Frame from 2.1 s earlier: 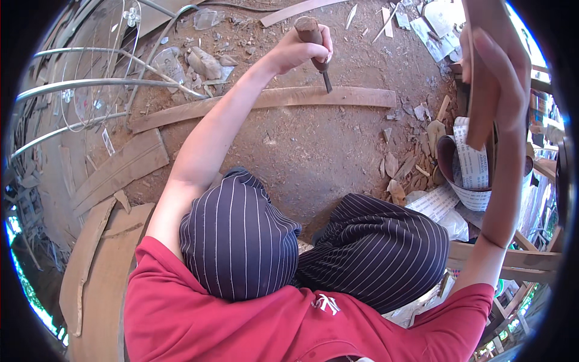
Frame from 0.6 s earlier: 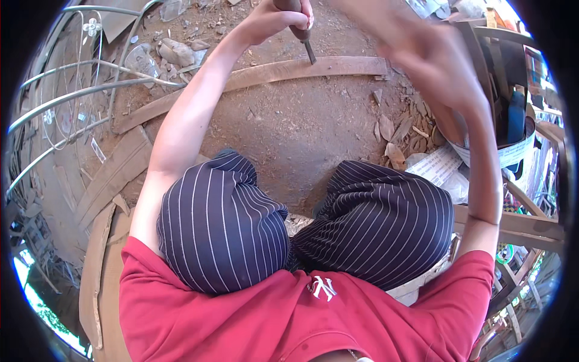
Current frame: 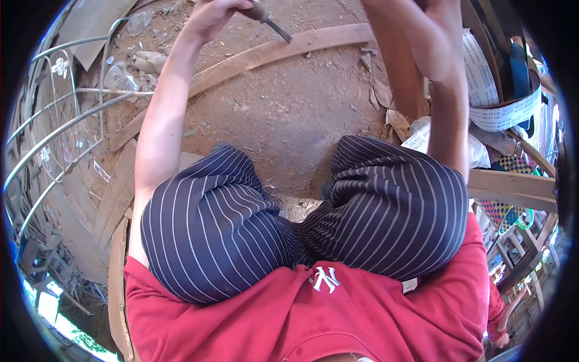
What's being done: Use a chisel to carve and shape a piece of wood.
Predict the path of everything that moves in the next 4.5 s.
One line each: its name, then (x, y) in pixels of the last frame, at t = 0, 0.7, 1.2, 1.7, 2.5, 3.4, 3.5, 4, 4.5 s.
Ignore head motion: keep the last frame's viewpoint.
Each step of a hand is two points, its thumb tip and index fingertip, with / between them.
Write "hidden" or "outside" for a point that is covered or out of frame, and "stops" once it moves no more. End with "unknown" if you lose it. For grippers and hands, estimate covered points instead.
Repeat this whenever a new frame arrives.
wooden-handled chisel: (255, 13) (223, 23) (238, 34) (240, 37) (242, 39) (241, 41) (235, 43) hidden hidden
thick curved wooden block: (396, 50) (345, 47) (343, 47) (344, 48) (343, 49) outside outside (272, 20) (192, 32)
left hand: outside (215, 21)/(196, 12) (231, 33)/(213, 21) (227, 34)/(213, 27) (233, 38)/(219, 27) (261, 41)/(251, 40) (261, 42)/(252, 40) (263, 35)/(259, 27) (277, 34)/(272, 30)

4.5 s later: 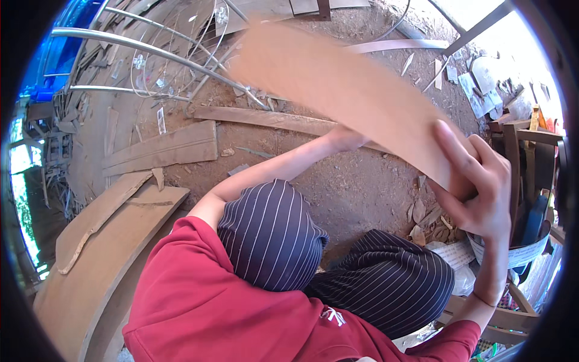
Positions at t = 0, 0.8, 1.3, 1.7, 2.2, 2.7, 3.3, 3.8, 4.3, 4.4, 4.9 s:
wooden-handled chisel: hidden hidden hidden (372, 121) (369, 121) (365, 121) (353, 114) (355, 114) (354, 107) (360, 109) (361, 115)
thick curved wooden block: (371, 109) (399, 151) (392, 118) (452, 108) (416, 140) (475, 161) (423, 168) stops
left hand: (385, 130)/(383, 124) (386, 126)/(380, 123) (389, 134)/(385, 128) (387, 132)/(383, 130) (383, 133)/(385, 113) (369, 124)/(367, 115) (354, 108)/(349, 98) (369, 121)/(367, 115) (370, 101)/(361, 104) (371, 99)/(361, 103) (363, 94)/(359, 102)
right hand: (440, 185)/(436, 130) (436, 197)/(431, 152) (444, 197)/(444, 139) (449, 201)/(467, 139) (445, 192)/(440, 137) (448, 170)/(475, 128) (411, 182)/(435, 170) (408, 177)/(423, 177) stops

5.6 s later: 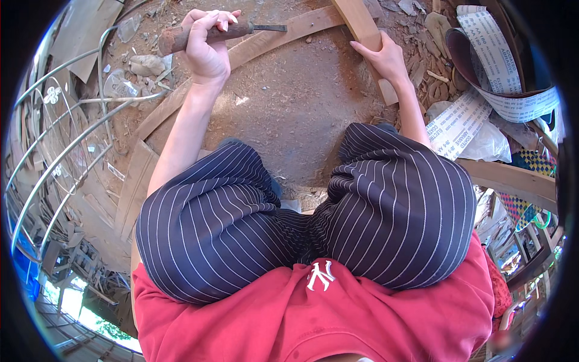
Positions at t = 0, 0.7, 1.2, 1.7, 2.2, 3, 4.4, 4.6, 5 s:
wooden-handled chisel: (223, 33) (226, 19) (227, 12) (239, 19) (248, 8) hidden (224, 21) (217, 21) (206, 36)
thick curved wooden block: (365, 33) (366, 33) (365, 29) outside outside outside (363, 24) (362, 31) (362, 33)
left hand: (212, 13)/(213, 24) (214, 1)/(213, 10) outside/(216, 6) outside/(238, 6) (221, 7)/(222, 11) outside outside/(202, 12) outside/(184, 10) (152, 36)/(155, 42)
right hand: (352, 45)/(371, 39) (353, 46)/(370, 39) (354, 41)/(373, 33) (361, 28)/outside (359, 1)/outside (369, 29)/outside (359, 40)/(371, 10) (355, 45)/(368, 15) (352, 46)/(364, 14)

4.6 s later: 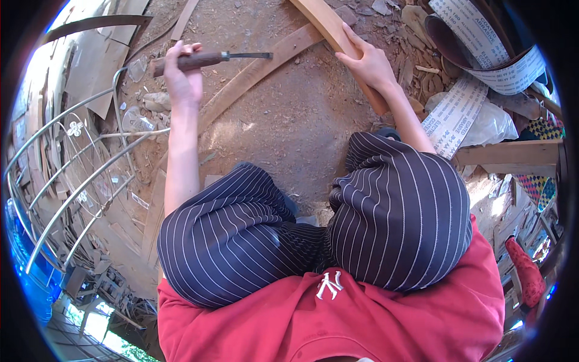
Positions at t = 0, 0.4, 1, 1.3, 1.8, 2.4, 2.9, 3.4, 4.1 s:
wooden-handled chisel: (210, 59) (206, 73) (210, 49) (212, 34) (240, 32) (256, 38) (242, 38) (287, 34) (299, 16)
thick curved wooden block: (342, 42) (343, 44) (345, 49) (346, 51) (346, 52) (346, 51) (348, 54) (346, 39) outside
left hand: (177, 43)/(180, 53) (157, 77)/(161, 82) (217, 38)/(216, 35) (227, 17)/(225, 21) (263, 13)/(253, 21) (285, 28)/(274, 33) (266, 25)/(258, 29) (301, 32)/(292, 34) (312, 29)/(298, 23)
right hand: (339, 57)/(344, 25) (336, 59)/(340, 25) (339, 61)/(346, 21) (339, 60)/(346, 22) (339, 61)/(347, 21) (339, 60)/(347, 20) (338, 61)/(346, 21) (346, 56)/(349, 20) (443, 93)/(436, 24)

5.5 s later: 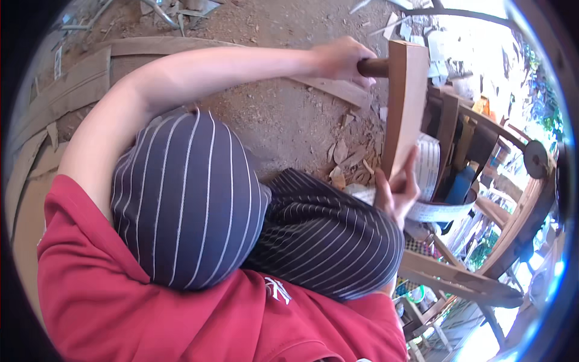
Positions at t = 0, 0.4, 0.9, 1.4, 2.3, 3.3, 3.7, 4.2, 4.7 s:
wooden-handled chisel: (369, 68) (340, 37) (257, 32) (276, 14) (312, 42) (316, 56) (320, 60) (317, 54) (319, 53)
thick curved wooden block: (404, 118) (410, 110) (349, 101) (342, 104) hidden (341, 111) stops
left hand: (367, 86)/(367, 73) (368, 20)/(356, 18) (294, 3)/(280, 4) outside (332, 36)/(328, 32) (334, 36)/(318, 42) (341, 39)/(324, 45) (335, 33)/(319, 38) (337, 33)/(321, 37)
right hand: (386, 176)/(415, 153) (381, 137)/(421, 125) (331, 122)/(362, 111) (327, 116)/(358, 105) unknown

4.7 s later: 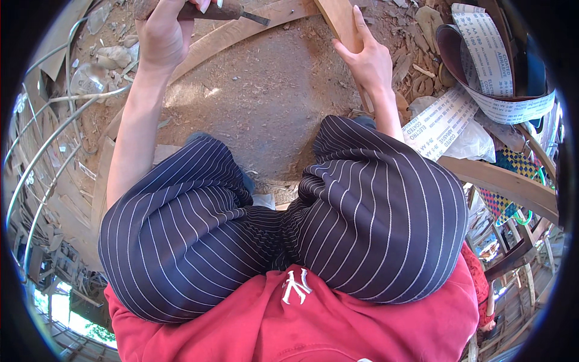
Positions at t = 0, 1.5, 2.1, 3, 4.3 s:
wooden-handled chisel: (206, 10) (200, 11) (204, 12) (204, 9) (195, 13)
left hand: outside outside/(168, 15) outside/(170, 12) outside/(171, 1) (217, 15)/outside

